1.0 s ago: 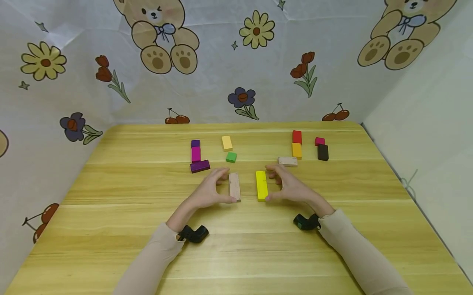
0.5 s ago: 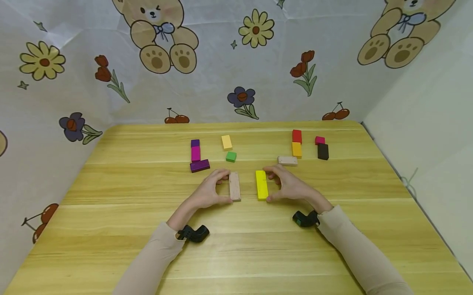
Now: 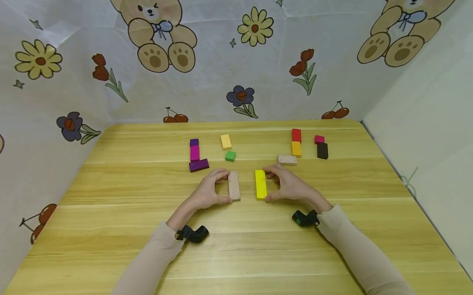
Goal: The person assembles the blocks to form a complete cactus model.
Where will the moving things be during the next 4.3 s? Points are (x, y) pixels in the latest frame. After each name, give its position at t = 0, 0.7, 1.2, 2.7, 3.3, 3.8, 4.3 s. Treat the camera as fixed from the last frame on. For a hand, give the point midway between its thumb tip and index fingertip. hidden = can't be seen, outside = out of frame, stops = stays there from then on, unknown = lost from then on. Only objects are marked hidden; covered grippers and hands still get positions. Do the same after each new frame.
long natural wood block: (234, 186) (242, 202) (248, 209) stops
long bright yellow block: (261, 184) (256, 180) (252, 177) (247, 180) stops
left hand: (234, 187) (242, 204) (248, 211) (250, 212) (254, 198) unknown
right hand: (266, 185) (262, 180) (258, 177) (252, 178) (249, 156) (236, 152) (234, 156)

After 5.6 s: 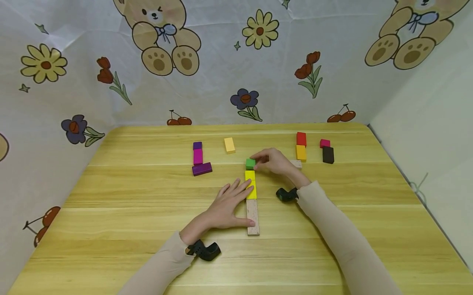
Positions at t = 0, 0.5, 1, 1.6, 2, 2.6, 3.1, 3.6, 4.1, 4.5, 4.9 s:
short natural wood block: (296, 164) (296, 164) (296, 164) (296, 164) (296, 164) (296, 164) (292, 164) (291, 164) (284, 167) (271, 175) (267, 178)
right hand: (256, 164) (256, 166) (255, 166) (258, 164) (270, 166) (304, 164) (303, 166) (302, 165) (295, 168) (282, 176) (278, 178)

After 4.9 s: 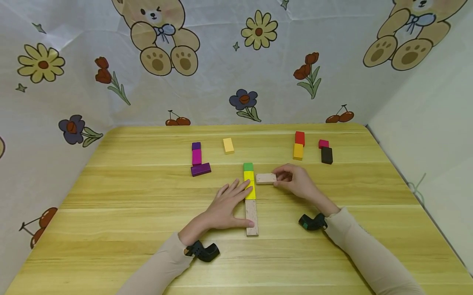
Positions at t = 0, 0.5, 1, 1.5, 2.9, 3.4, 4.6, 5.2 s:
black block: (327, 156) (327, 156) (327, 156) (327, 156) (326, 156) (325, 156) (278, 157) (272, 164)
right hand: (277, 179) (276, 180) (274, 181) (279, 177) (331, 155) (332, 157) (285, 158) (278, 165)

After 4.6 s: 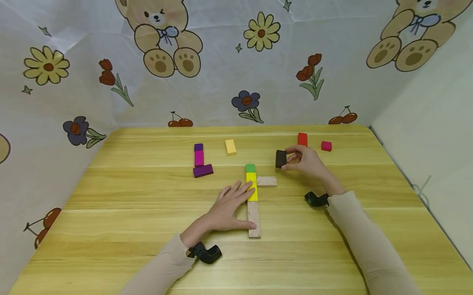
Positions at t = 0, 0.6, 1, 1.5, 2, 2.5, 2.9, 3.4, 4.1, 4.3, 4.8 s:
black block: (281, 159) (274, 166) (272, 167) stops
right hand: (288, 160) (281, 166) (279, 168) (279, 169) (279, 168) (290, 155) (304, 150) (305, 153) (306, 153) (305, 154) (300, 152)

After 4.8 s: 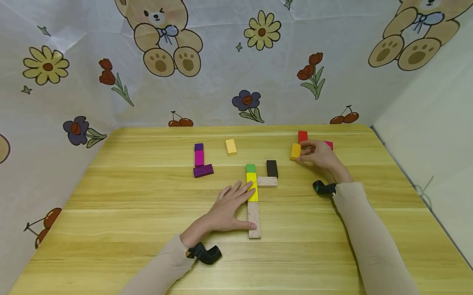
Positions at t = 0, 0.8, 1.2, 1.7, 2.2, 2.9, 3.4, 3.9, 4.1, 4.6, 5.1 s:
orange block: (296, 152) (272, 150) stops
right hand: (301, 152) (278, 150) (277, 152) (276, 153) (276, 152) (275, 166) (273, 170) (273, 170) unknown

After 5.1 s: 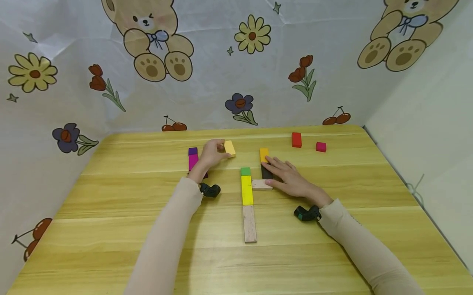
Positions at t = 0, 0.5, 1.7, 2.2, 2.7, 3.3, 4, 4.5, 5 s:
pale yellow block: (230, 148) (245, 155) (245, 159) stops
left hand: (231, 147) (246, 155) (247, 159) (245, 159) (246, 158) (252, 192) unknown

